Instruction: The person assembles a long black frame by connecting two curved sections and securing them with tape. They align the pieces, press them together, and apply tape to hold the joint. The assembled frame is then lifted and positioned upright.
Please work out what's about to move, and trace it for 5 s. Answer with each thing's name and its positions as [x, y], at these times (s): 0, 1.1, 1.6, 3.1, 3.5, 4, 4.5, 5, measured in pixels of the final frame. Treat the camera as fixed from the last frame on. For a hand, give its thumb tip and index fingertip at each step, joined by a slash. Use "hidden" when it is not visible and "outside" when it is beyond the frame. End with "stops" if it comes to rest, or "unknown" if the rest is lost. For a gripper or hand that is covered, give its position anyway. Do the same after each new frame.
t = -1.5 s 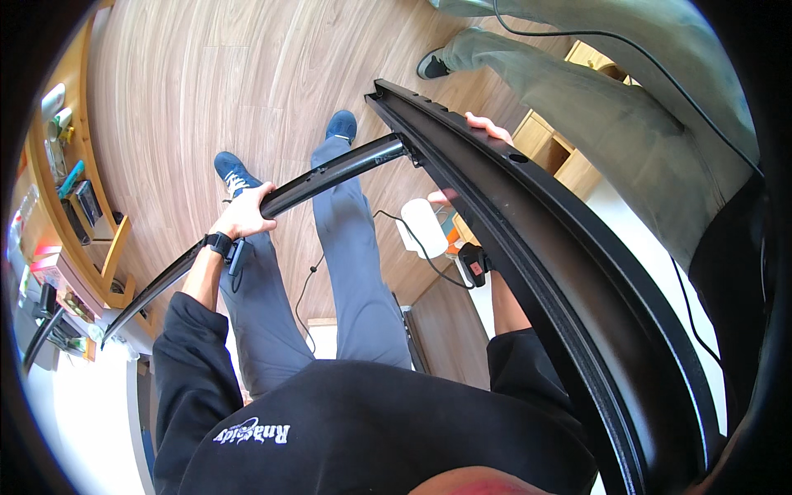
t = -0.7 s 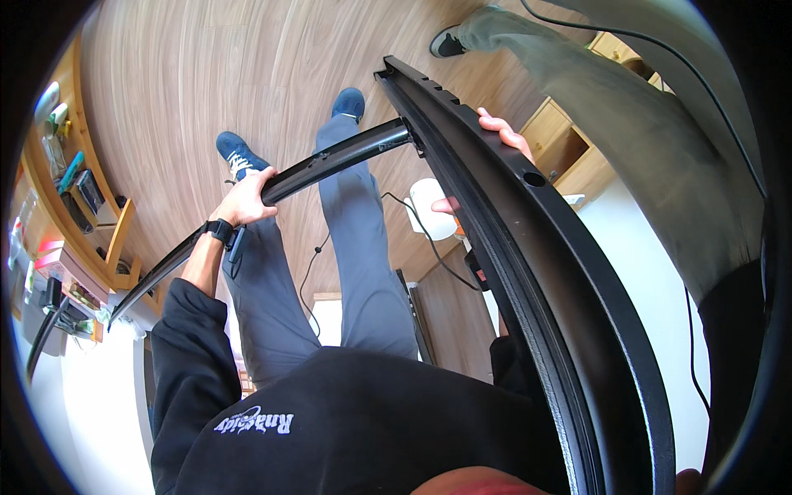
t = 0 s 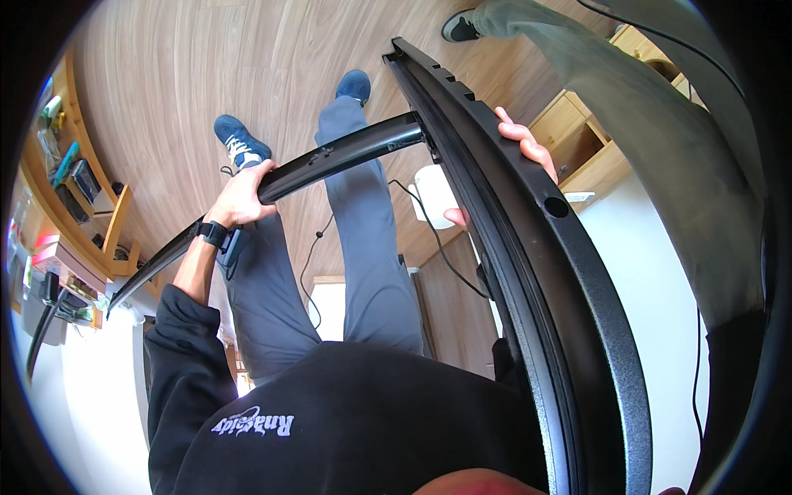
black metal frame: [489, 186] [463, 209] [457, 209] [456, 204] [460, 209] [468, 210] [464, 214] [453, 216]
left hand: [272, 205]/[276, 170] [258, 198]/[262, 156] [259, 198]/[263, 159] [298, 190]/[295, 155] [297, 178]/[293, 147] [294, 183]/[291, 149] [296, 183]/[292, 147] [340, 161]/[317, 130]
right hand: [441, 216]/[519, 142] [434, 214]/[500, 153] [435, 207]/[498, 155] unknown

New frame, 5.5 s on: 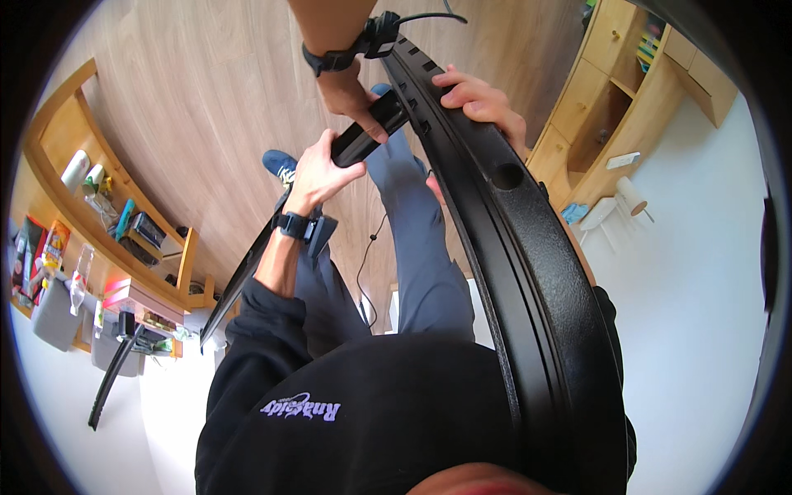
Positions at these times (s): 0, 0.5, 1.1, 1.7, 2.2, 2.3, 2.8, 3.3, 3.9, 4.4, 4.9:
black metal frame: [476, 192] [481, 178] [492, 176] [482, 186] [492, 165] [488, 153] [496, 130] [450, 112] [397, 133] stops
roll of clear tape: hidden hidden hidden hidden hidden hidden hidden hidden [130, 359] [130, 359] [127, 342]
left hand: [361, 165]/[340, 142] [375, 156]/[353, 134] [375, 157]/[353, 134] [372, 154]/[350, 131] [379, 158]/[359, 123] [382, 159]/[359, 115] [361, 159]/[349, 123] [362, 162]/[344, 120] [194, 277]/[181, 268] [190, 347]/[187, 343] [190, 349]/[185, 346]
right hand: [423, 176]/[465, 114] [426, 176]/[461, 111] [570, 277]/[592, 204] outside [526, 479]/[633, 481] [533, 477]/[648, 474] [580, 450]/[703, 383] [572, 443]/[716, 350] [550, 163]/[583, 118] [502, 236]/[516, 195] [283, 327]/[272, 314]

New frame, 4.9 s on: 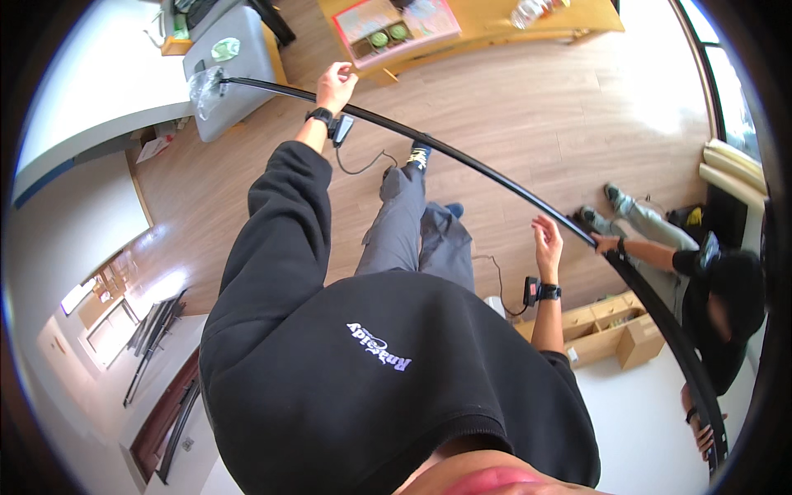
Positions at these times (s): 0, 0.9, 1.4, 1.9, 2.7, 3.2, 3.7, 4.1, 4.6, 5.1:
black metal frame: [619, 262] [619, 262] [619, 262] [619, 262] [595, 240] [593, 233] [593, 233] [594, 233] stops
roll of clear tape: outside outside outside [575, 313] [585, 298] [580, 261] [580, 242] [588, 242] stops
left hand: [353, 74]/[348, 65] [348, 1]/outside [370, 17]/[358, 5] [536, 300]/[546, 299] [569, 234]/[582, 217] [574, 229]/[571, 216] [576, 226]/[575, 210] [578, 225]/[578, 211] [585, 235]/[584, 218] [588, 233]/[586, 217]
right hand: [537, 226]/[538, 216] [476, 169]/[478, 161] [502, 218]/[506, 207] [548, 306]/[565, 302] [573, 301]/[575, 298] [577, 262]/[575, 257] [580, 241]/[581, 233] [589, 245]/[590, 237] stops

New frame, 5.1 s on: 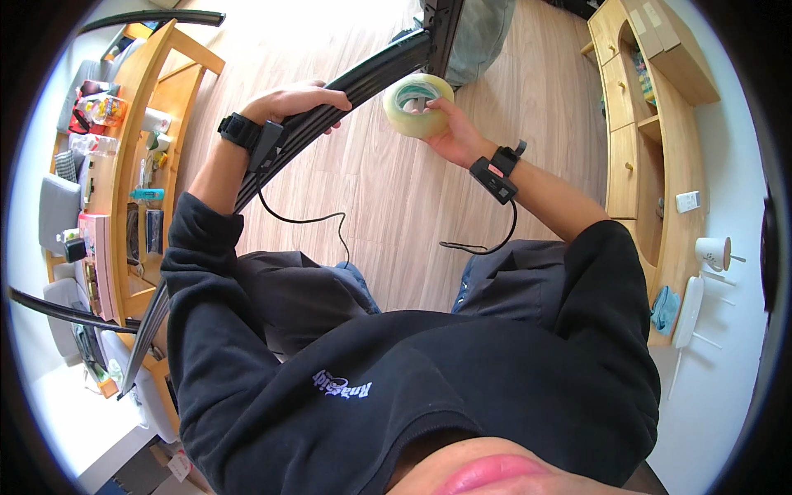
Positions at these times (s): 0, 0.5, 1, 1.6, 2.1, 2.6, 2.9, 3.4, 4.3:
black metal frame: [371, 77] [375, 73] [373, 75] [380, 71] [370, 66] [363, 62] [350, 59] [346, 52] [332, 57]
roll of clear tape: [418, 105] [424, 155] [426, 154] [423, 129] [410, 100] [397, 76] [418, 151] [417, 172] [409, 158]
left hand: [350, 107]/[339, 108] [351, 106]/[342, 108] [350, 105]/[341, 110] [350, 104]/[344, 109] [335, 99]/[338, 108] [319, 87]/[318, 101] [316, 90]/[313, 103] [319, 78]/[317, 93] [302, 84]/[272, 84]
right hand: [427, 103]/[418, 97] [424, 149]/[422, 145] [430, 150]/[428, 150] [427, 130]/[427, 126] [417, 107]/[415, 98] [419, 146]/[406, 142] [422, 146]/[420, 142] [440, 175]/[421, 172] [432, 158]/[421, 157]

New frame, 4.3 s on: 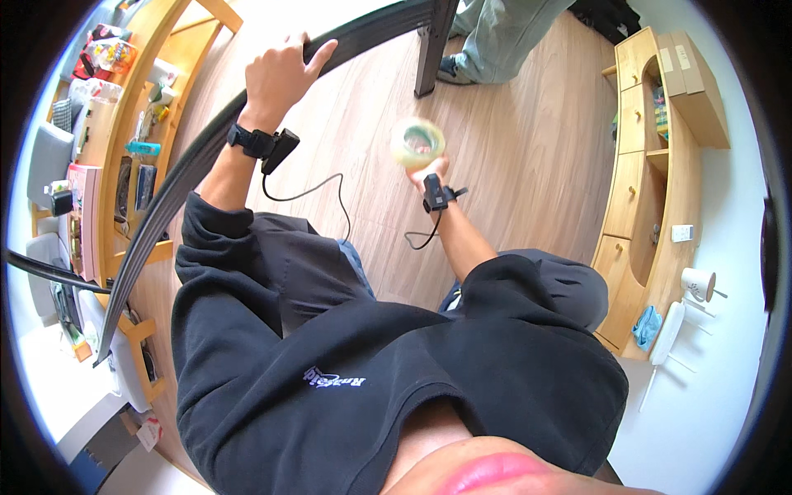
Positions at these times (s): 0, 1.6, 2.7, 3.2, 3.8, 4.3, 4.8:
black metal frame: [371, 30] [355, 27] [360, 31] [364, 29] [358, 28] [348, 29] [336, 28]
roll of clear tape: [418, 142] [400, 112] [422, 177] [421, 179] [414, 169] [407, 157] [393, 47]
left hand: [335, 51]/[301, 46] [317, 66]/[286, 57] [336, 55]/[288, 78] [332, 60]/[282, 84] [315, 46]/[274, 80] [305, 44]/[274, 78] [294, 39]/[270, 73]
right hand: [441, 146]/[431, 143] [417, 116]/[410, 118] [435, 158]/[423, 152] [424, 139]/[415, 133] [422, 136]/[414, 130] [428, 150]/[420, 144] [424, 125]/[414, 121]

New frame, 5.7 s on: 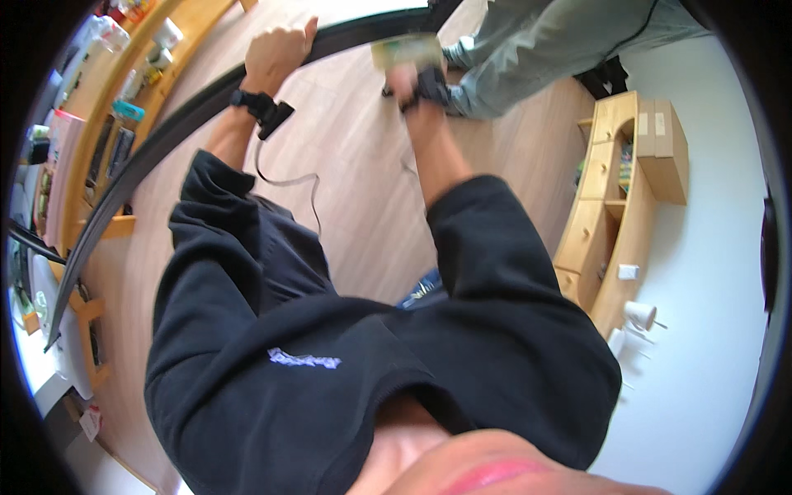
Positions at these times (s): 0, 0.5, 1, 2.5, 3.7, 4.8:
black metal frame: [356, 32] [340, 32] [355, 20] [483, 24] outside outside
roll of clear tape: [406, 53] [405, 81] [381, 170] [348, 76] hidden hidden
left hand: [322, 26]/[289, 52] [312, 21]/[285, 47] [310, 28]/[273, 38] [322, 86]/[318, 66] [394, 65]/[379, 62] [386, 56]/[370, 61]
right hand: [415, 129]/[400, 124] [418, 133]/[401, 130] [368, 170]/[378, 174] unknown

